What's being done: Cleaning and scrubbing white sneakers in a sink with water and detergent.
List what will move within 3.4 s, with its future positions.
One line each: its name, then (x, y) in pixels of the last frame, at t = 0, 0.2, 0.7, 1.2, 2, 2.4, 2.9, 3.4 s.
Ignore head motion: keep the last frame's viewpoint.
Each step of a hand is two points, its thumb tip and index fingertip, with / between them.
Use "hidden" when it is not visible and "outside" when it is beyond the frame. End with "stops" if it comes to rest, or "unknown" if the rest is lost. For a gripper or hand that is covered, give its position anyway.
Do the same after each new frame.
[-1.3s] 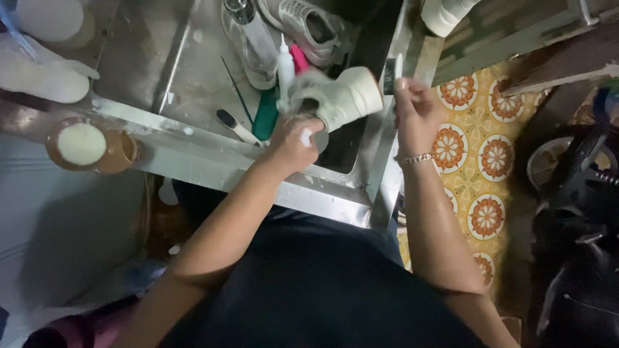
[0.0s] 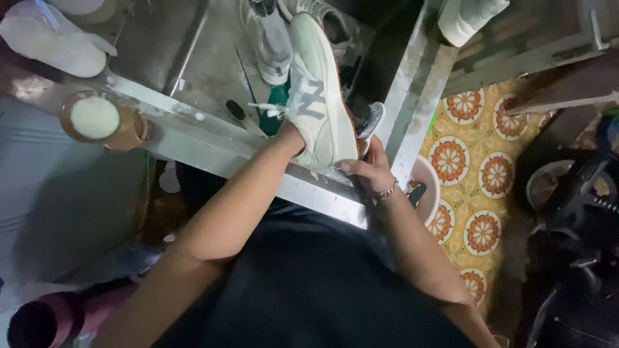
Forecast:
white sneaker with grey logo: (319, 92) (315, 80) (322, 112) (320, 126) (329, 129) (332, 128) (327, 127) (324, 122)
orange-handled white scrub brush: (368, 128) (362, 122) (397, 118) (355, 149) (386, 127) (334, 166) (356, 146) (369, 133)
left hand: (331, 113)/(334, 98) (331, 97)/(330, 84) (294, 146)/(302, 132) (297, 156)/(306, 141) (312, 159)/(322, 140) (318, 162)/(329, 143) (309, 160)/(310, 142) (317, 162)/(325, 146)
right hand: (344, 167)/(347, 131) (339, 157)/(347, 125) (396, 127)/(408, 109) (367, 144)/(378, 144) (373, 140)/(379, 133) (349, 166)/(355, 150) (354, 154)/(366, 144) (367, 143)/(372, 134)

